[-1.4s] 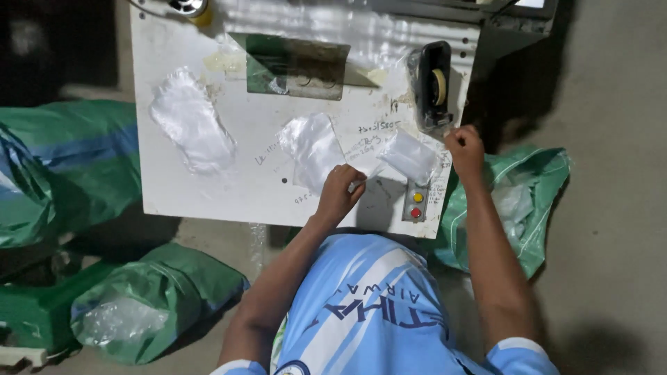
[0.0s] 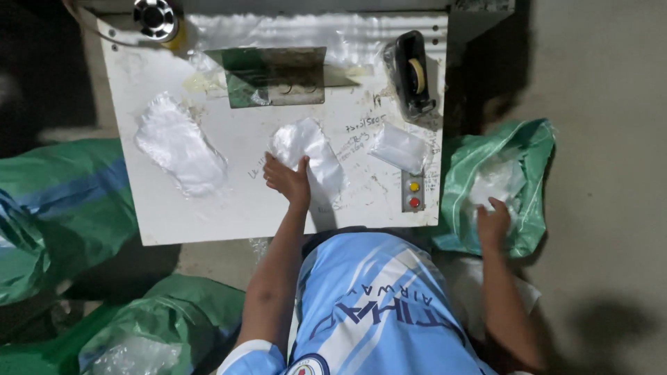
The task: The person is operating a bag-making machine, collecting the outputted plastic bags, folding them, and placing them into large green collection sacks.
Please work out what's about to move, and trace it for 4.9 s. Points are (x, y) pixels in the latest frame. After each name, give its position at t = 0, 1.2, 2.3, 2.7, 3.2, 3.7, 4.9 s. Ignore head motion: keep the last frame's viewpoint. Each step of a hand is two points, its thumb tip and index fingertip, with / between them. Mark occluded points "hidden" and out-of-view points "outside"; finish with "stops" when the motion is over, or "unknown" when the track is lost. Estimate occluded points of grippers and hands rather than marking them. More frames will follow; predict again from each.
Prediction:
stack of clear plastic bags: (307, 156) (324, 199) (336, 209) (339, 210) (345, 209) (343, 193) (345, 186)
single clear plastic bag: hidden hidden (231, 191) (248, 194) (262, 186) (323, 189) hidden
left hand: (306, 157)/(266, 153) (329, 197)/(328, 203) (226, 199)/(229, 206) (252, 197)/(251, 212) (261, 194)/(260, 196) (306, 173)/(314, 183) (343, 196)/(341, 192)
right hand: (479, 203)/(490, 196) (330, 209)/(335, 201) (338, 203)/(341, 196) (338, 203)/(342, 195) (344, 202)/(349, 196) (339, 191)/(348, 185) (354, 182)/(360, 181)

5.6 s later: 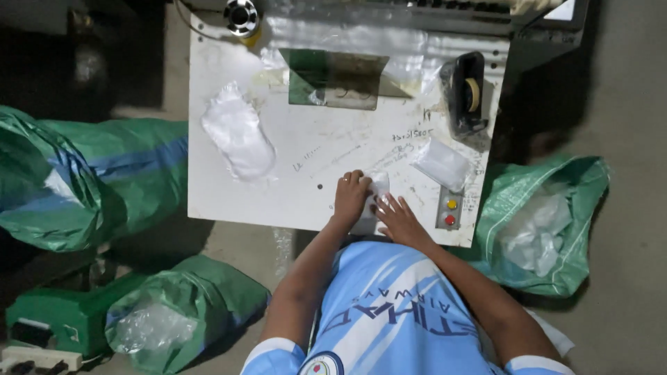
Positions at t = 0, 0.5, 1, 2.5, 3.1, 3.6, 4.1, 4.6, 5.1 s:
stack of clear plastic bags: (375, 195) (374, 216) (378, 213) (459, 210) hidden hidden hidden hidden hidden
folded packet of plastic bags: (443, 165) (443, 165) (443, 165) (449, 160) (394, 191) (391, 196) (382, 215) stops
left hand: (370, 192)/(369, 182) (370, 209)/(365, 206) (378, 200)/(373, 197) (459, 174)/(448, 180) (388, 191)/(383, 188) (388, 185)/(386, 178) (375, 208)/(375, 198) (376, 207)/(379, 193) (374, 205)/(369, 203)
right hand: (377, 229)/(375, 210) (380, 211)/(385, 208) (407, 184)/(402, 179) (469, 210)/(470, 217) (395, 216)/(407, 189) (396, 212)/(397, 189) (392, 212)/(394, 183) (392, 211)/(394, 194) (388, 206)/(389, 195)

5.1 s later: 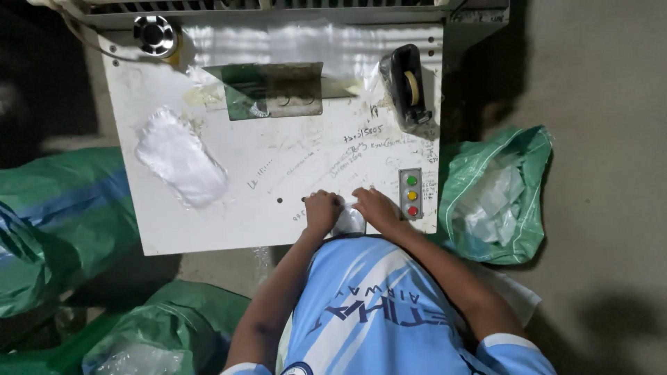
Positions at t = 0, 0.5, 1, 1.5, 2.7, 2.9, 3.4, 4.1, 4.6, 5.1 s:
folded packet of plastic bags: (349, 217) (340, 167) (355, 177) (386, 204) hidden hidden hidden hidden hidden hidden
stack of clear plastic bags: hidden hidden hidden hidden (351, 76) (375, 130) (381, 163) (350, 209) (346, 178) (359, 174)
stack of clear plastic bags: hidden hidden hidden hidden (158, 57) (198, 122) (289, 162) stops
left hand: (340, 206)/(335, 204) (333, 179)/(332, 180) (351, 189)/(349, 193) (377, 181)/(372, 181) (164, 59)/(149, 83) (218, 132)/(179, 137) (355, 181)/(371, 151) (345, 238)/(322, 253) (331, 194)/(323, 196) (232, 184)/(234, 182)
right hand: (354, 205)/(353, 194) (412, 102)/(419, 109) (394, 145)/(394, 149) (387, 191)/(390, 189) (356, 95)/(366, 85) (377, 150)/(395, 150) (372, 172)/(370, 174) (357, 228)/(357, 208) (337, 187)/(343, 190) (352, 186)/(358, 175)

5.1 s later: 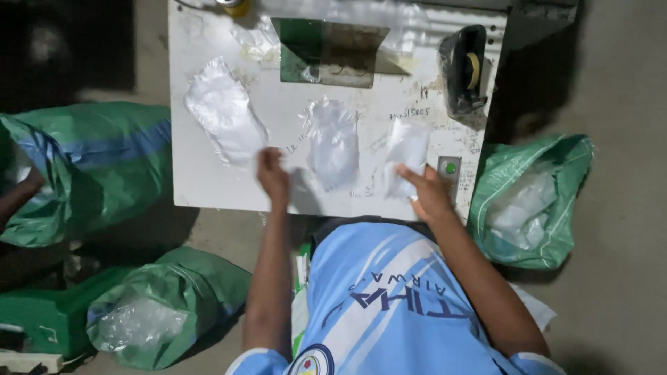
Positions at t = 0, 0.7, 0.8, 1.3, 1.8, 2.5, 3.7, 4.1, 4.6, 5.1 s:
stack of clear plastic bags: (405, 158) (402, 174) (400, 174) (403, 169) (374, 178) (394, 184) (387, 189) (386, 205) (388, 208) (385, 162)
single clear plastic bag: hidden (234, 123) (233, 125) (268, 141) (348, 172) hidden hidden hidden hidden hidden
left hand: (274, 155)/(276, 153) (264, 144)/(250, 146) (268, 141)/(249, 138) (305, 158)/(283, 149) (338, 160)/(332, 162) (395, 160)/(386, 167) (379, 177)/(384, 162) (382, 198)/(378, 187) (381, 194)/(376, 190) (387, 165)/(384, 164)
right hand: (399, 168)/(403, 160) (392, 177)/(399, 166) (390, 177)/(398, 166) (394, 171)/(402, 163) (372, 177)/(377, 170) (389, 186)/(384, 175) (383, 201)/(386, 185) (395, 196)/(399, 175) (396, 196)/(398, 194) (479, 101)/(486, 102)

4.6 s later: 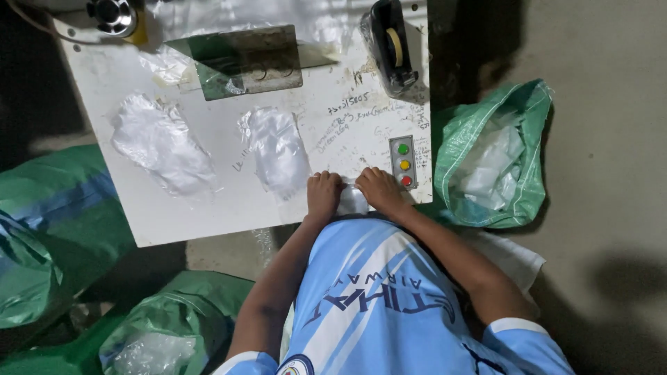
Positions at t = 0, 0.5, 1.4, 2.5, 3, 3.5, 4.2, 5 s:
stack of clear plastic bags: (352, 199) (330, 159) (338, 156) hidden hidden hidden hidden hidden
stack of clear plastic bags: (275, 150) (275, 150) (275, 150) (305, 147) (336, 212) (325, 178) (341, 168) (342, 178)
single clear plastic bag: hidden hidden hidden hidden hidden hidden (176, 151) (187, 164)
left hand: (343, 186)/(337, 184) (333, 161)/(330, 161) (345, 167)/(343, 167) (316, 165)/(299, 162) (330, 193)/(321, 220) (312, 180)/(316, 175) (201, 165)/(201, 170) (202, 182)/(205, 188)
right hand: (355, 187)/(358, 184) (413, 73)/(421, 72) (349, 158)/(358, 171) (357, 185)/(375, 143) (337, 229)/(340, 217) (321, 185)/(329, 178) (332, 174)/(343, 164) (334, 180)/(346, 173)

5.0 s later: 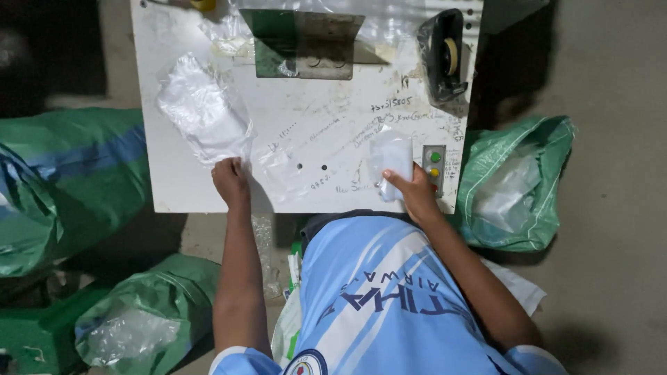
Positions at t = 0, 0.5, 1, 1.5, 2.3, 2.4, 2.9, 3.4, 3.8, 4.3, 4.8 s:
stack of clear plastic bags: (393, 167) (387, 168) (379, 159) (394, 169) (378, 171) (375, 180) (369, 192) (358, 195) (362, 194) (361, 143) (368, 148)
single clear plastic bag: (224, 138) (274, 145) (358, 159) hidden hidden hidden hidden hidden hidden hidden hidden
left hand: (234, 158)/(236, 164) (272, 144)/(274, 145) (345, 150)/(346, 158) (381, 153)/(379, 152) (367, 187)/(369, 168) (365, 175)/(371, 158) (364, 187)/(359, 182) (350, 188)/(345, 185) (354, 184)/(350, 181) (350, 156)/(352, 155) (357, 164)/(359, 164)
right hand: (380, 170)/(390, 166) (381, 171)/(391, 165) (377, 160)/(381, 151) (386, 156)/(390, 150) (377, 176)/(384, 172) (380, 171)/(378, 166) (372, 193)/(374, 165) (363, 190)/(364, 185) (365, 182)/(363, 173) (449, 77)/(451, 82) (464, 83)/(466, 85)

